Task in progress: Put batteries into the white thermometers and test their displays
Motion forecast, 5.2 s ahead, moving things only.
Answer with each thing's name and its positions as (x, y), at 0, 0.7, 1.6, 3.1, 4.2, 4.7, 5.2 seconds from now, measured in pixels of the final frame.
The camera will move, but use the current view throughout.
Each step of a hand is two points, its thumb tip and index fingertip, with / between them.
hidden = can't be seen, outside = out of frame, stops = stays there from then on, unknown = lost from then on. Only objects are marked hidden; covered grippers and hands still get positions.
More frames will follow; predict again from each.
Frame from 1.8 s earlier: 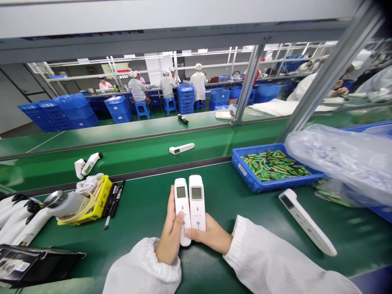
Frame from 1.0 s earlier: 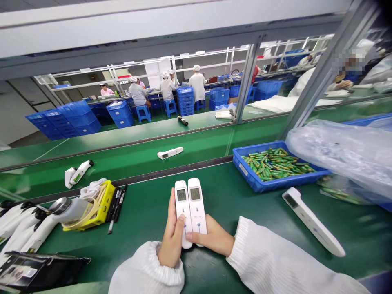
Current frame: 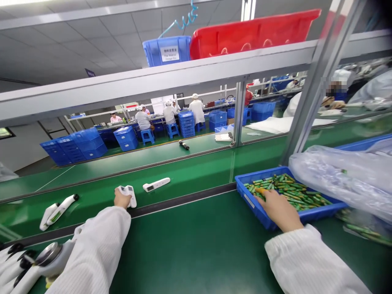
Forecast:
white thermometer: (129, 222) (99, 203) stops
white thermometer: (140, 216) (109, 197) stops
white thermometer: (156, 185) (143, 181) (113, 293) (145, 243) (183, 225) (189, 233) (188, 233)
pair of green batteries: hidden hidden (206, 244) outside hidden hidden hidden
right hand: (256, 196)/(260, 197) (262, 199)/(255, 194) (198, 228)/(195, 214) outside/(154, 280) (170, 238)/(168, 239) (170, 241)/(164, 236) (170, 241)/(165, 240)

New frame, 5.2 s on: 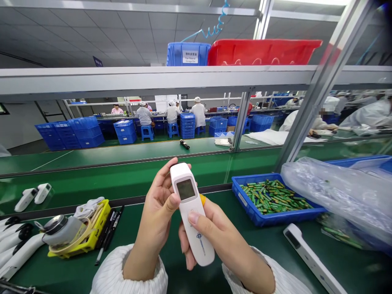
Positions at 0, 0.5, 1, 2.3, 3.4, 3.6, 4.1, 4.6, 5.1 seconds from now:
white thermometer: (192, 213) (191, 214) (189, 215) (187, 219) (190, 190) (188, 189) (187, 191) (211, 210) (212, 214)
white thermometer: (311, 259) (311, 259) (311, 259) (311, 259) (311, 259) (311, 259) (311, 259) (317, 262) (330, 254)
left hand: (177, 191)/(175, 159) (178, 191)/(176, 160) (175, 191)/(172, 161) (173, 191)/(172, 160) (189, 193)/(162, 154) (193, 196)/(162, 153) (192, 202)/(162, 153) (217, 217)/(185, 162) (213, 219)/(185, 162)
right hand: (186, 207)/(177, 211) (186, 209)/(177, 211) (188, 216)/(174, 212) (188, 225)/(171, 208) (195, 204)/(187, 203) (193, 205)/(194, 211) (193, 221)/(193, 220) (310, 255)/(315, 257) (325, 242)/(314, 244)

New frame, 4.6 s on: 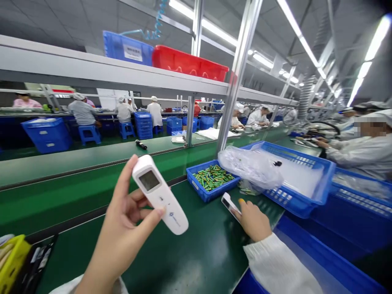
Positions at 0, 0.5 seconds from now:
white thermometer: (235, 210) (235, 200)
right hand: (232, 208)/(235, 208) (234, 195)/(231, 199)

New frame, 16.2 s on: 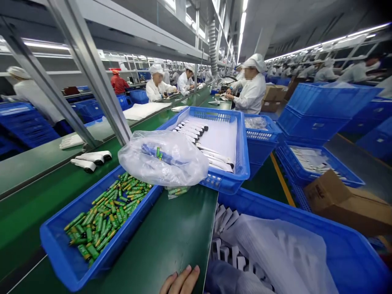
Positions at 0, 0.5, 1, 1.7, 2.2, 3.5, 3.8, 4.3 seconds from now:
bunch of three white thermometers: (92, 160) (92, 160) (92, 160) (92, 160) (92, 160) (65, 212) (123, 256) (168, 258)

